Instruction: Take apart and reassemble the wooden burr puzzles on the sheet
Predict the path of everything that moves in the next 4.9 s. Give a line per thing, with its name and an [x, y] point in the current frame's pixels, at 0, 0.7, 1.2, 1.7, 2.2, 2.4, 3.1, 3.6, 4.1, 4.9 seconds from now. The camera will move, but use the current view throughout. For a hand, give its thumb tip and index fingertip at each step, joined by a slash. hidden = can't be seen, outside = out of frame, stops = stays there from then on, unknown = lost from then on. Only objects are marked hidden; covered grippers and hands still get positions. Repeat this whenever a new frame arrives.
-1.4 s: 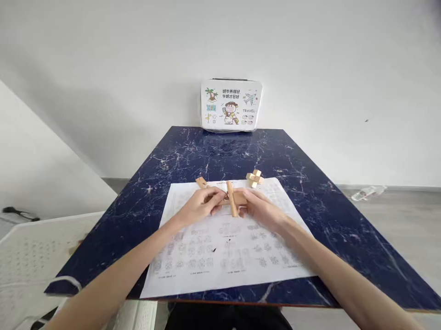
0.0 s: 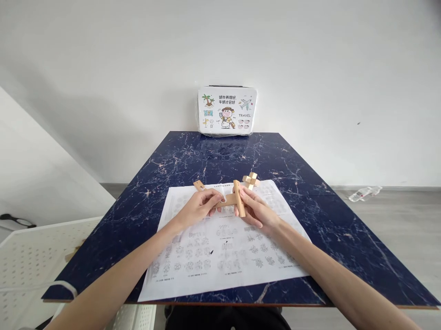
flat notched brown wooden piece: [199, 185] [199, 185] [199, 185] [199, 185] [205, 194] [204, 194] [213, 203] [199, 196] [183, 188] [183, 188]
flat notched brown wooden piece: [229, 200] [225, 201] [205, 176] [192, 185] [197, 193] [199, 197] [210, 207] [193, 200] [177, 193] [177, 193]
flat brown wooden piece with closed slot: [239, 199] [232, 201] [236, 198] [229, 201] [230, 201] [228, 200] [220, 200] [206, 191] [193, 181] [193, 181]
small pale notched wooden block: [252, 181] [252, 181] [252, 181] [252, 181] [252, 181] [252, 181] [252, 181] [252, 176] [251, 178] [224, 194]
small pale notched wooden block: [252, 181] [252, 181] [252, 181] [252, 181] [252, 181] [252, 181] [252, 181] [250, 178] [250, 180] [223, 194]
small pale notched wooden block: [250, 181] [250, 181] [250, 181] [250, 181] [250, 181] [250, 181] [250, 181] [247, 178] [247, 179] [227, 195]
left hand: [224, 196]/[222, 206] [226, 196]/[225, 208] [199, 178]/[200, 187] [193, 184]/[188, 193] [211, 198]/[202, 179] [211, 200]/[207, 181] [224, 212]/[226, 196] [194, 188]/[189, 181] [211, 193]/[210, 186] [228, 206]/[229, 189]
right hand: [240, 191]/[235, 196] [245, 189]/[235, 195] [242, 187]/[239, 195] [230, 196]/[233, 199] [230, 197]/[233, 193] [230, 198]/[232, 189] [232, 204]/[225, 197] [244, 190]/[243, 189] [250, 181]/[252, 181] [233, 203]/[229, 194]

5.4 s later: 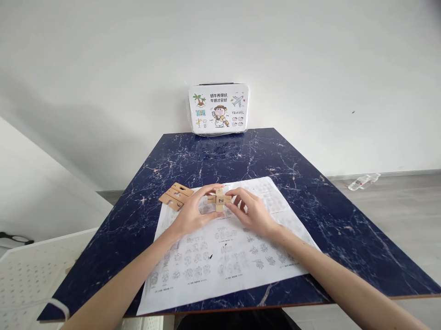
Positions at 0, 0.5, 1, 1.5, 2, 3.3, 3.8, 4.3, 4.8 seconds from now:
small pale notched wooden block: [220, 200] [220, 195] [222, 205] [223, 205] [208, 190] hidden hidden hidden hidden
small pale notched wooden block: [220, 199] [217, 194] [220, 201] [220, 203] [231, 187] [215, 202] [202, 191] [206, 191] [207, 195]
small pale notched wooden block: [223, 199] [224, 197] [227, 200] [227, 202] [231, 192] [220, 206] [205, 221] [224, 195] [213, 194]
left hand: [225, 213]/[222, 188] [224, 206]/[223, 190] [228, 217]/[224, 193] [228, 216]/[225, 192] [215, 198]/[206, 182] [216, 194]/[217, 196] [201, 183]/[205, 184] [216, 200]/[218, 195] [218, 206]/[214, 187]
right hand: [229, 204]/[226, 199] [227, 205]/[228, 200] [230, 201]/[233, 207] [230, 200]/[243, 211] [240, 187]/[248, 201] [226, 208]/[220, 205] [219, 221]/[209, 216] [229, 200]/[230, 200] [227, 210]/[214, 201]

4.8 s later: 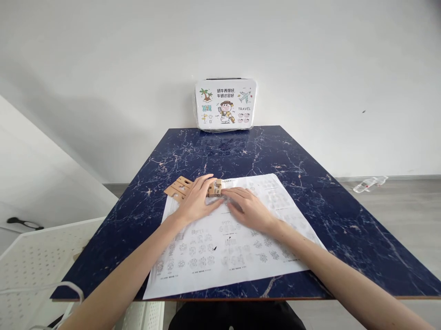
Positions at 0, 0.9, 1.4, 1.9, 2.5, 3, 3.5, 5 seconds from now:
flat notched brown wooden piece: [179, 188] [179, 188] [179, 188] [179, 188] [179, 188] [179, 188] [187, 190] [180, 222]
flat notched brown wooden piece: [174, 193] [174, 193] [174, 193] [174, 193] [174, 193] [174, 193] [182, 197] [177, 234]
flat brown wooden piece with closed slot: [185, 182] [185, 182] [185, 182] [185, 182] [185, 182] [185, 182] [191, 184] [185, 211]
left hand: [222, 200]/[219, 180] [229, 223]/[245, 202] [229, 219]/[245, 200] [229, 218]/[244, 202] [229, 217]/[244, 201] [228, 228]/[245, 202] [188, 175]/[193, 171] [174, 239]/[177, 205]
right hand: [231, 204]/[219, 194] [233, 215]/[230, 223] [233, 213]/[227, 221] [233, 213]/[228, 221] [232, 212]/[225, 219] [230, 213]/[225, 220] [229, 210]/[217, 213] [229, 212]/[219, 217]

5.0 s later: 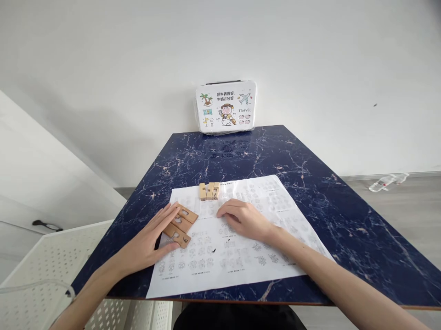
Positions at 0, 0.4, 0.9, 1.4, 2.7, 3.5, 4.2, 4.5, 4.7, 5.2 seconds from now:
flat notched brown wooden piece: [182, 224] [190, 221] [191, 223] [187, 228] [197, 233] [204, 217] [208, 210] stops
flat notched brown wooden piece: [177, 236] [190, 230] [192, 235] [192, 235] [198, 240] [209, 223] [218, 220] [221, 225] stops
flat brown wooden piece with closed slot: [186, 214] [198, 208] [199, 211] [199, 211] [199, 211] [198, 210] [207, 188] [208, 184] stops
left hand: [176, 240]/[179, 208] [195, 233]/[197, 210] [181, 225]/[175, 227] [185, 232]/[176, 237] [193, 246]/[197, 236] [199, 215]/[187, 214] [202, 189]/[200, 198] [203, 185]/[202, 196] [203, 186]/[203, 198] [203, 187]/[208, 191]
right hand: [228, 214]/[219, 219] [227, 214]/[217, 219] [227, 215]/[217, 220] [227, 215]/[217, 221] [225, 215]/[216, 218] [216, 225]/[216, 222] [226, 203]/[225, 211] [224, 214]/[225, 208] [223, 231]/[225, 218] [220, 231]/[228, 226]

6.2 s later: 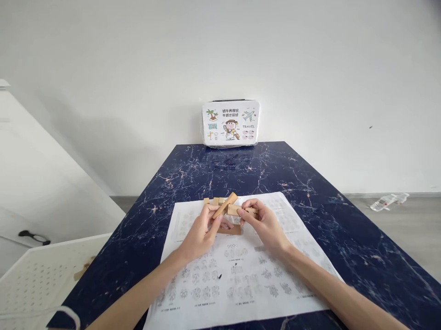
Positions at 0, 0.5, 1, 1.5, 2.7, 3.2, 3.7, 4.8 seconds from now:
flat brown wooden piece with closed slot: [225, 205] [224, 206] [226, 207] [226, 208] [228, 209] [229, 209] [231, 210] [235, 213]
left hand: [224, 217]/[224, 213] [224, 220]/[223, 213] [224, 221]/[225, 210] [223, 221]/[228, 200] [223, 224]/[229, 205] unknown
right hand: [240, 209]/[244, 209] [236, 212]/[238, 217] [236, 213]/[238, 220] [236, 216]/[236, 217] [235, 217]/[239, 230] [234, 218]/[240, 231] [232, 219]/[238, 229] [232, 221]/[239, 232]

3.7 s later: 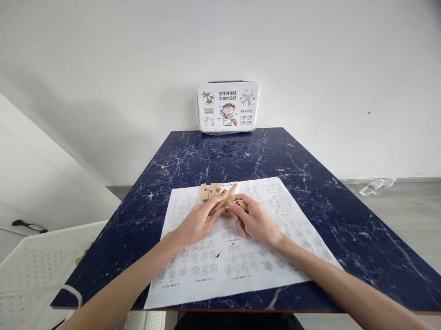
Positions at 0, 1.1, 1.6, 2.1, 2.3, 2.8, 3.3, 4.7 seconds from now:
flat notched brown wooden piece: [225, 212] [225, 212] [225, 212] [222, 213] [232, 198] [228, 194] [223, 200] [227, 199]
flat notched brown wooden piece: [233, 199] [228, 196] [215, 192] [209, 194] [205, 198] [215, 208] [212, 213] [221, 214]
flat brown wooden piece with closed slot: [227, 194] [231, 197] [215, 183] [213, 185] [212, 187] [214, 192] [212, 193] [233, 198]
left hand: [223, 213]/[229, 194] [224, 211]/[232, 193] [211, 189]/[215, 181] [200, 181]/[209, 182] [204, 184]/[206, 189] [214, 192]/[217, 193] [215, 196]/[219, 195] [230, 231]/[231, 190]
right hand: [229, 202]/[234, 212] [228, 204]/[235, 215] [229, 207]/[230, 204] [229, 215]/[231, 216] [233, 200]/[238, 204] [238, 197]/[232, 197] [233, 203]/[228, 209] [236, 204]/[231, 209]

